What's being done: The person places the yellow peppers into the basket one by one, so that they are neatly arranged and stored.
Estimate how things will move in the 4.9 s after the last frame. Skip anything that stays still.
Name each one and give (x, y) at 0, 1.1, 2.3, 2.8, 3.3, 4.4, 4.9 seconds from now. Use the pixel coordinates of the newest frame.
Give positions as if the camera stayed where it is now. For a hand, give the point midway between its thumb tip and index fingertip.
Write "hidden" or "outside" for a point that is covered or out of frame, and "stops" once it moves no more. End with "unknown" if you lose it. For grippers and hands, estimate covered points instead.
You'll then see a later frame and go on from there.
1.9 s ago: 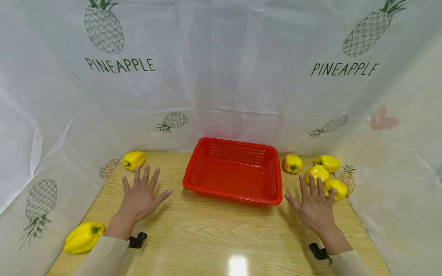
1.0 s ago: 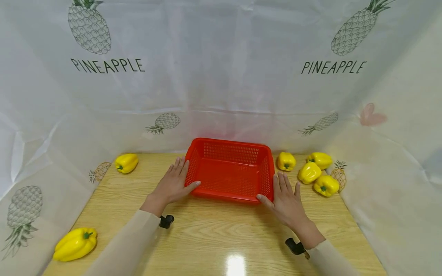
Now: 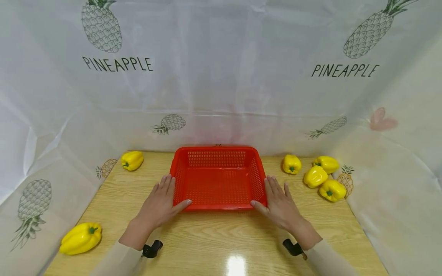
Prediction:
right hand: (261, 192) (259, 202) (314, 174) stops

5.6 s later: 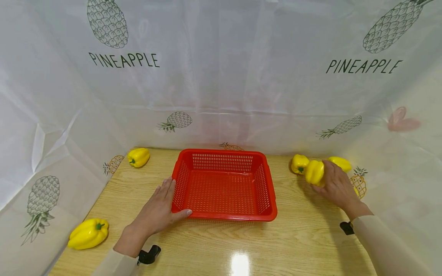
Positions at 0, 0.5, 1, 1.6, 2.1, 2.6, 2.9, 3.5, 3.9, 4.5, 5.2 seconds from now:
yellow bell pepper: (316, 172) (307, 170) (294, 168) (276, 166) (259, 164) (240, 165) (234, 165) (219, 166) (209, 170) (200, 173) (196, 174)
right hand: (323, 174) (312, 172) (300, 168) (280, 166) (262, 166) (242, 165) (235, 164) (220, 166) (209, 172) (199, 175) (196, 175)

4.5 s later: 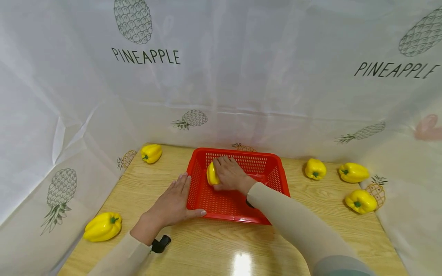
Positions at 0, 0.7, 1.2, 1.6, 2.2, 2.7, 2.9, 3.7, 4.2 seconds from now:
right hand: (213, 175) (209, 175) (208, 175) (208, 175) (209, 175) (214, 174) (217, 174) (242, 167) (275, 166)

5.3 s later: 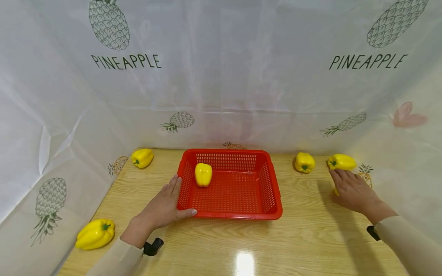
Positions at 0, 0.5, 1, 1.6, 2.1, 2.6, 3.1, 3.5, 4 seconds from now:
yellow bell pepper: (343, 191) (343, 191) (344, 191) (329, 186) (324, 183) (325, 186) (320, 190) stops
right hand: (335, 186) (349, 195) (352, 190) (334, 188) (329, 188) (333, 192) (328, 197) (324, 193) (320, 192)

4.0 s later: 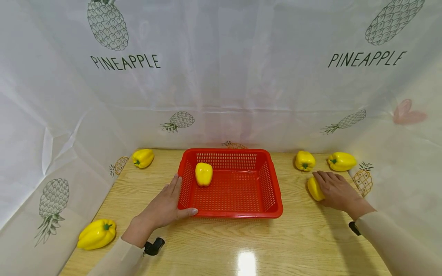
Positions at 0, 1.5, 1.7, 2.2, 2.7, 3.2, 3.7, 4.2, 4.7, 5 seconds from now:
yellow bell pepper: (317, 189) (305, 177) (303, 175) (299, 174) (291, 170) (283, 165) (260, 156) (229, 156) (222, 168) (222, 173)
right hand: (321, 190) (311, 180) (309, 179) (304, 176) (296, 173) (287, 166) (263, 157) (231, 158) (224, 170) (223, 173)

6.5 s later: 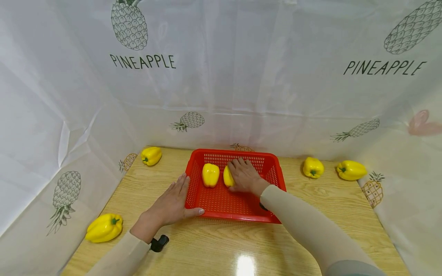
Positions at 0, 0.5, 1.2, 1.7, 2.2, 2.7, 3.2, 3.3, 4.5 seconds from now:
right hand: (228, 178) (229, 177) (230, 172) (239, 164) (264, 159) (297, 157) (311, 166) (311, 167) (317, 172)

